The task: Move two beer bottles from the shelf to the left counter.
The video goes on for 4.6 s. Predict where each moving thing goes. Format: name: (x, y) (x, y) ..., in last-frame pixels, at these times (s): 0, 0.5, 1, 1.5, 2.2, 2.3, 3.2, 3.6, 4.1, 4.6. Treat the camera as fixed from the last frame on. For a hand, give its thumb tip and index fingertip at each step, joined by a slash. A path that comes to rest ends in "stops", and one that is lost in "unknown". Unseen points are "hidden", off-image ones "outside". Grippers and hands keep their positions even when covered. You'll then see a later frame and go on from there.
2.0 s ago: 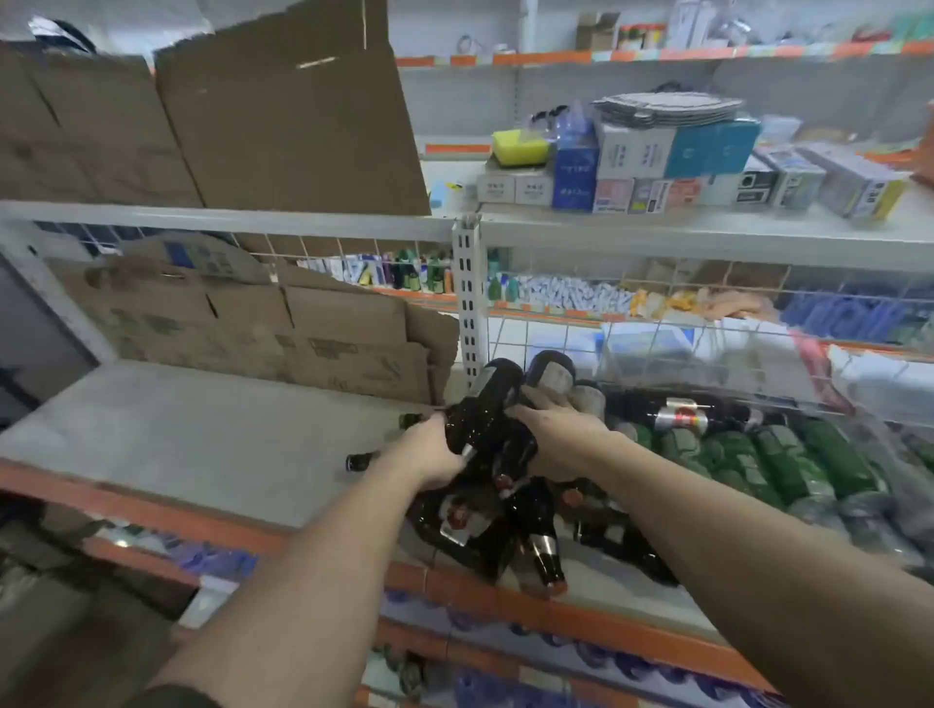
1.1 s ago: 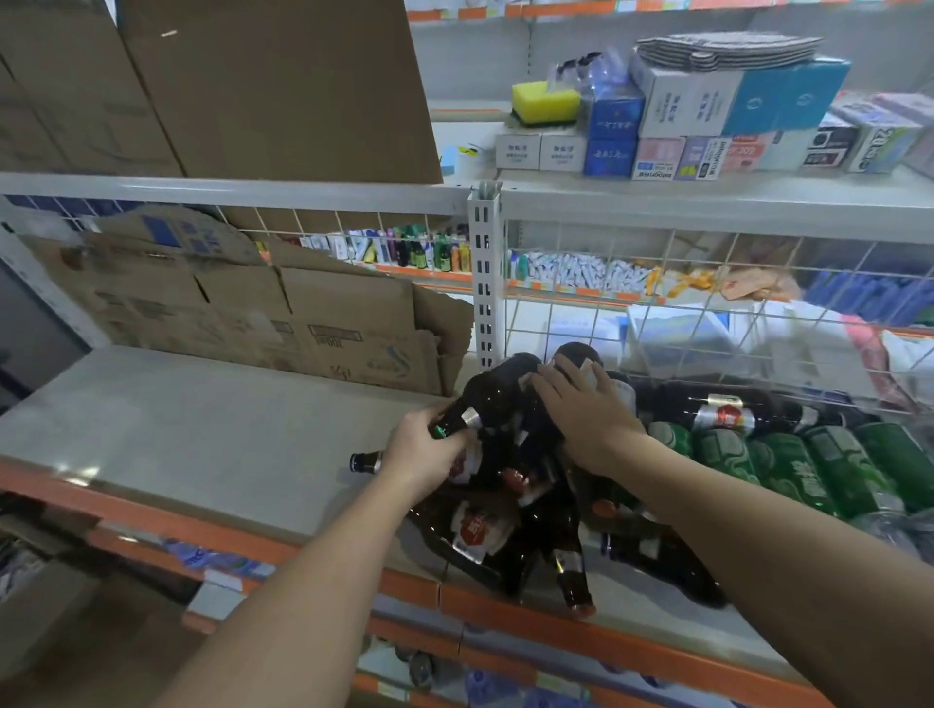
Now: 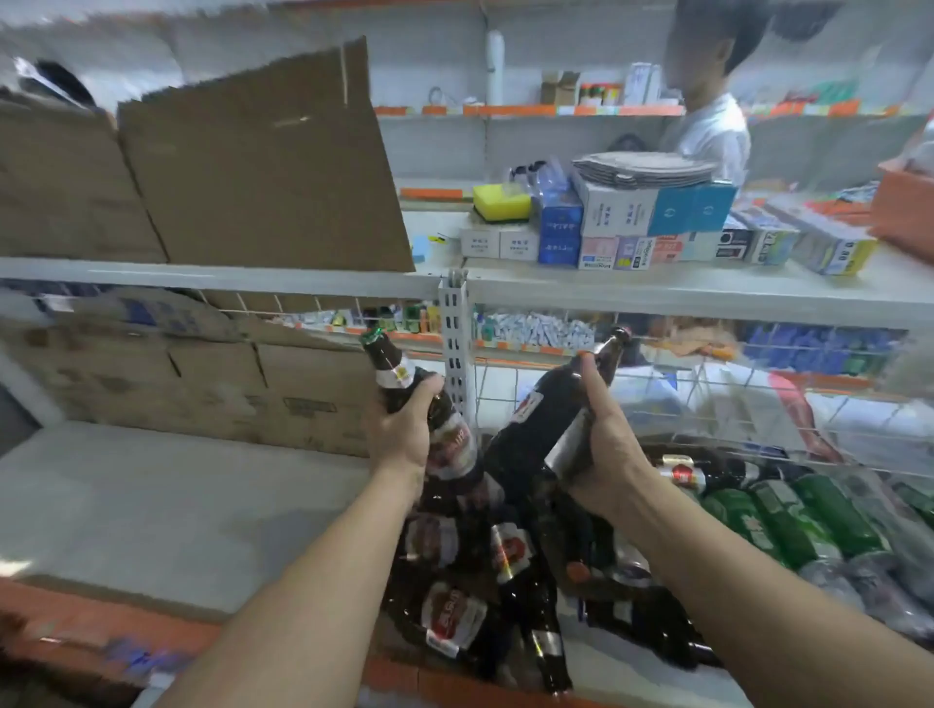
brown beer bottle with green cap: (430, 423) outside outside outside (4, 393) (18, 399) (8, 394) (15, 397) (1, 395) (12, 395)
brown beer bottle with red cap: (552, 418) (120, 492) outside outside (59, 399) (61, 403) (73, 410) (72, 408) (73, 410) (81, 408)
left hand: (442, 378)/(433, 391) outside outside outside (19, 385)/(31, 375) (29, 393)/(46, 379) (7, 424)/(16, 383) (19, 420)/(18, 388) (7, 415)/(8, 388) (10, 416)/(19, 388)
right hand: (570, 362)/(535, 395) (26, 527)/(101, 459) outside outside (26, 405)/(74, 386) (31, 408)/(75, 389) (33, 436)/(93, 399) (39, 431)/(82, 413) (37, 441)/(79, 413) (39, 433)/(84, 412)

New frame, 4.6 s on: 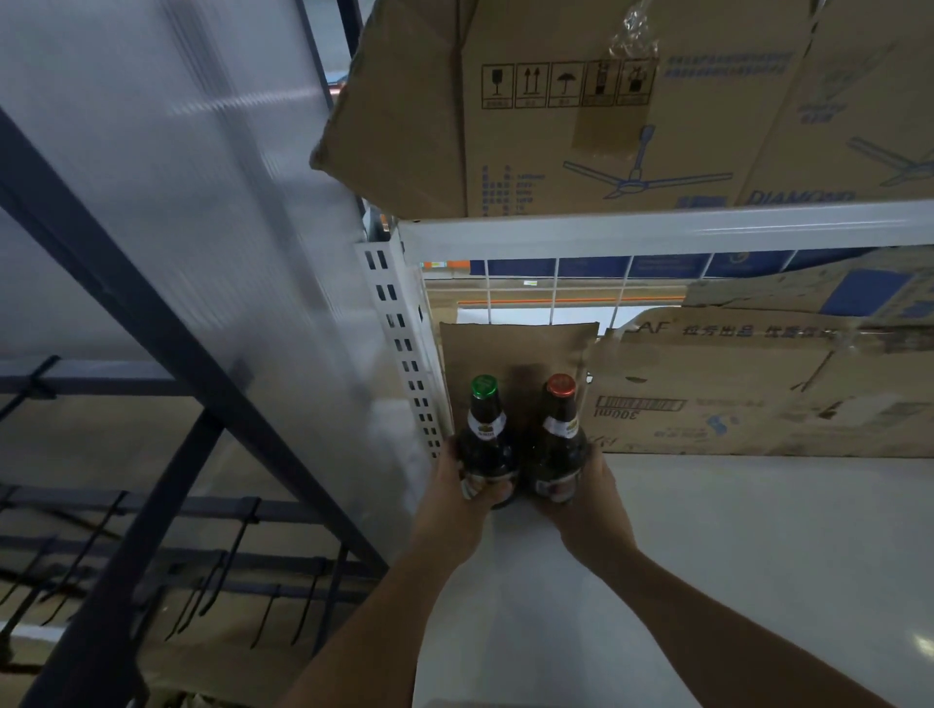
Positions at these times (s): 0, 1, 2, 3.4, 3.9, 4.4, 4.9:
right hand: (521, 490)/(555, 448) (526, 511)/(577, 453) unknown

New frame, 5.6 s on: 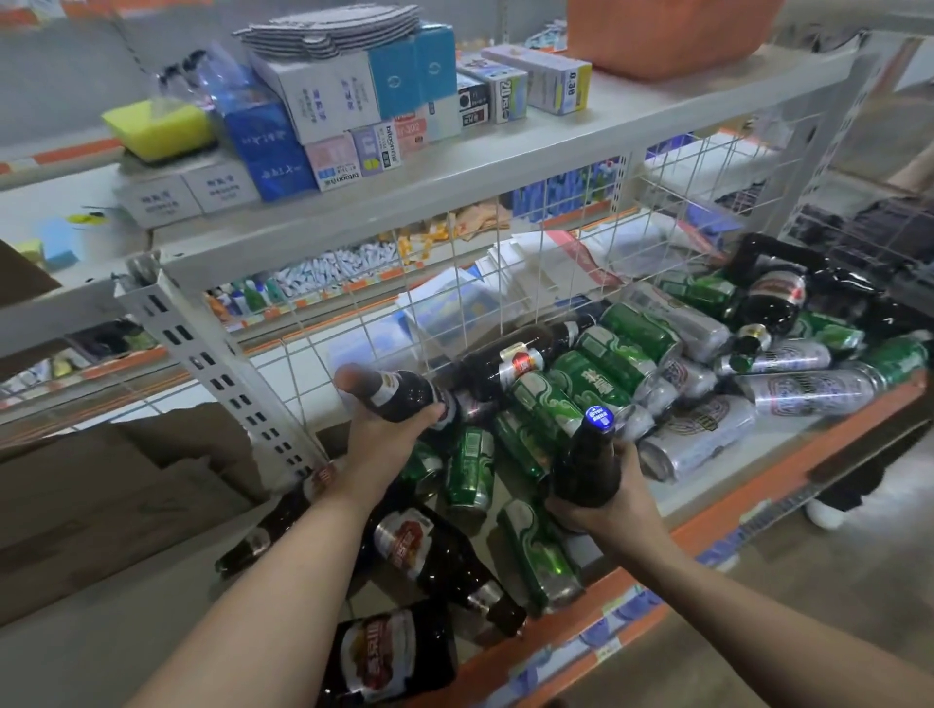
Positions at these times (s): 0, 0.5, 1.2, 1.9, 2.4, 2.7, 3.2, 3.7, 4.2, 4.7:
brown beer bottle with orange cap: (406, 397) (416, 387) (246, 373) hidden hidden hidden outside outside outside outside
brown beer bottle with blue cap: (587, 470) (597, 452) (445, 343) outside hidden outside outside outside outside outside
left hand: (443, 409)/(414, 388) (450, 405)/(405, 365) (274, 332)/(291, 349) unknown
right hand: (547, 511)/(590, 453) (551, 494)/(592, 451) (406, 367)/(423, 343) outside unknown

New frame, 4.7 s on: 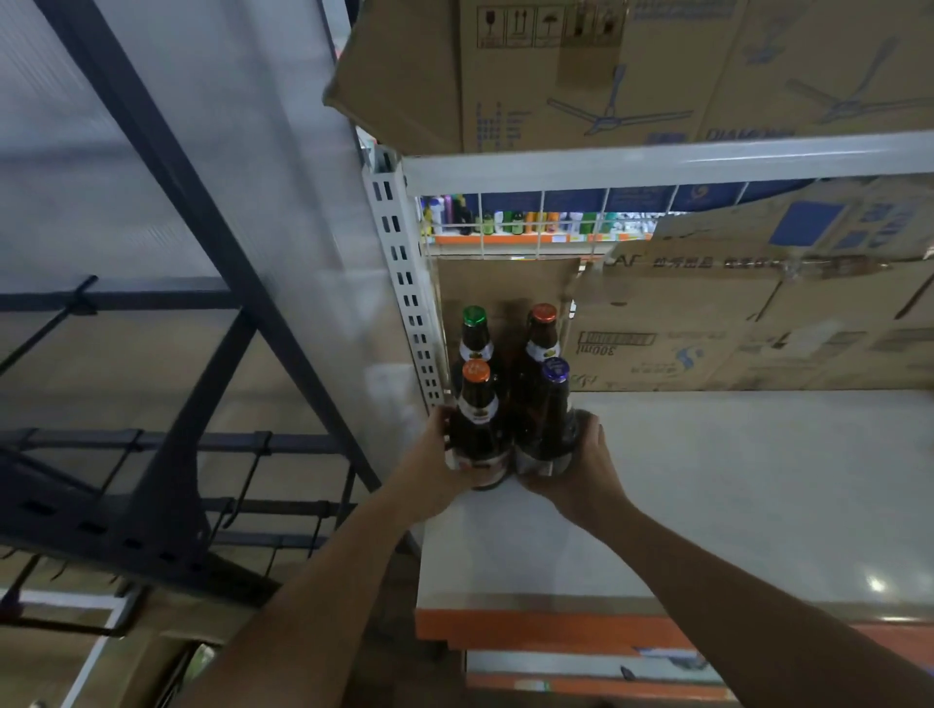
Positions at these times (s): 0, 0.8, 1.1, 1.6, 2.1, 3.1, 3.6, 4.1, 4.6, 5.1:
brown beer bottle with blue cap: (547, 425) (546, 425) (543, 440) (707, 544) hidden hidden hidden hidden hidden hidden
left hand: (499, 475)/(480, 418) (506, 472)/(481, 416) (488, 437)/(478, 415) outside outside outside outside outside outside outside
right hand: (517, 477)/(559, 425) (524, 482)/(552, 420) (540, 464)/(571, 396) outside outside outside outside outside outside outside

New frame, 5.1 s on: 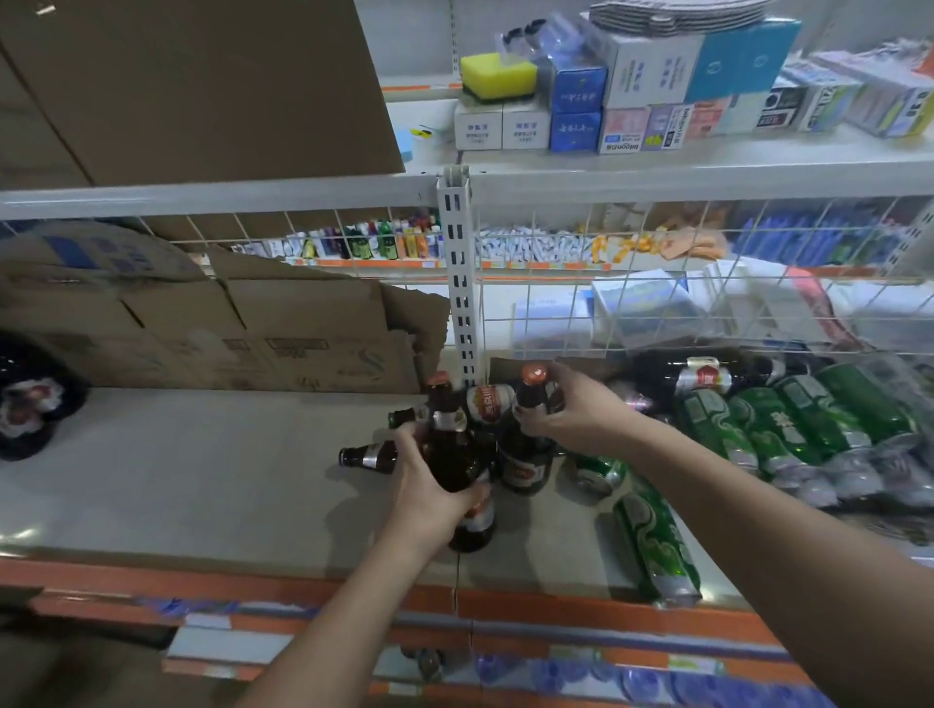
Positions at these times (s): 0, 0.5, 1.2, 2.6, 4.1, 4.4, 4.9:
brown beer bottle with orange cap: (457, 467) (468, 476) (440, 469) outside outside outside outside
brown beer bottle with orange cap: (527, 438) (531, 435) (537, 419) outside outside outside outside
left hand: (493, 483)/(433, 428) (512, 518)/(450, 449) (487, 497)/(447, 449) outside outside outside outside
right hand: (521, 419)/(525, 383) (514, 486)/(537, 420) (507, 458)/(532, 411) outside outside outside outside

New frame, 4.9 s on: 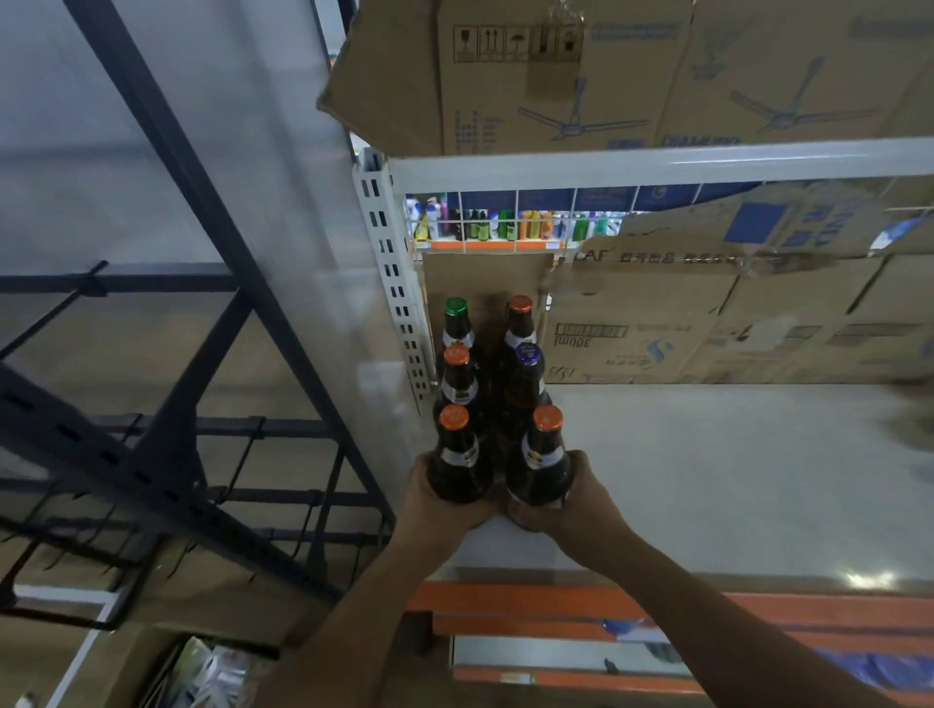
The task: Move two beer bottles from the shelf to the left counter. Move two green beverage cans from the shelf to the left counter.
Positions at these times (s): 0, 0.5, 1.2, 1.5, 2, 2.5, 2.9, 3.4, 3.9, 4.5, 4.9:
brown beer bottle with orange cap: (460, 464) (461, 461) (463, 465) (488, 529) hidden hidden hidden hidden hidden hidden hidden
brown beer bottle with orange cap: (539, 467) (534, 465) (534, 474) (554, 514) hidden hidden hidden hidden hidden hidden hidden
left hand: (504, 497)/(488, 457) (500, 496)/(465, 454) (503, 508)/(445, 454) (515, 464)/(494, 419) unknown
right hand: (508, 511)/(544, 467) (508, 509)/(539, 464) (514, 510)/(567, 452) (673, 473)/(716, 398) unknown

